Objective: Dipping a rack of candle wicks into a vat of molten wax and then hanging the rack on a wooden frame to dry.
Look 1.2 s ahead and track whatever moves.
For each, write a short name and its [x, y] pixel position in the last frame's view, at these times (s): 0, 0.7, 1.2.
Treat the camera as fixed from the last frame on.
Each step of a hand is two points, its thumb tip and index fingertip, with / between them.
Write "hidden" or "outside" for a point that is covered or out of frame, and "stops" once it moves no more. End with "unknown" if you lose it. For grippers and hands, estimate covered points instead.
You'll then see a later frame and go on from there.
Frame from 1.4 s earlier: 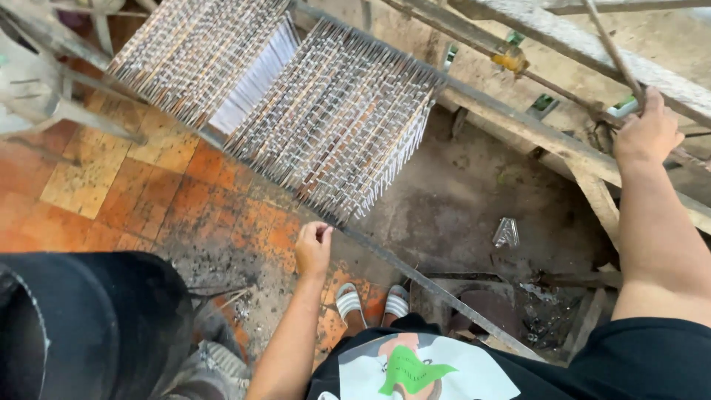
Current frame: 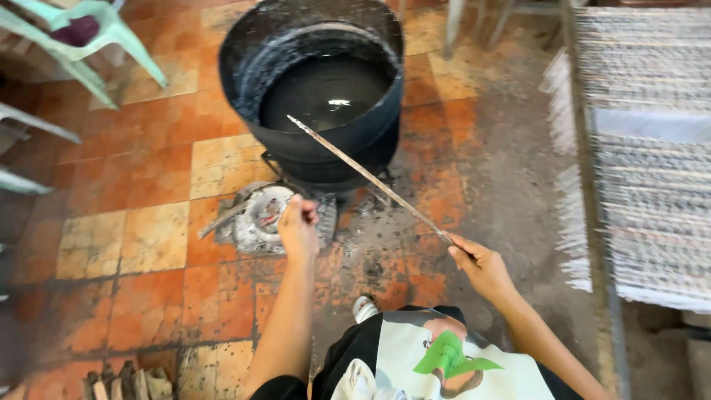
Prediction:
long thin wooden stick: [378, 184] [267, 137] [211, 164]
left hand: [299, 197]/[311, 204] [252, 329]/[233, 320] [276, 386]/[275, 373]
right hand: [454, 248]/[449, 236] [315, 192]/[311, 177] [243, 189]/[235, 189]

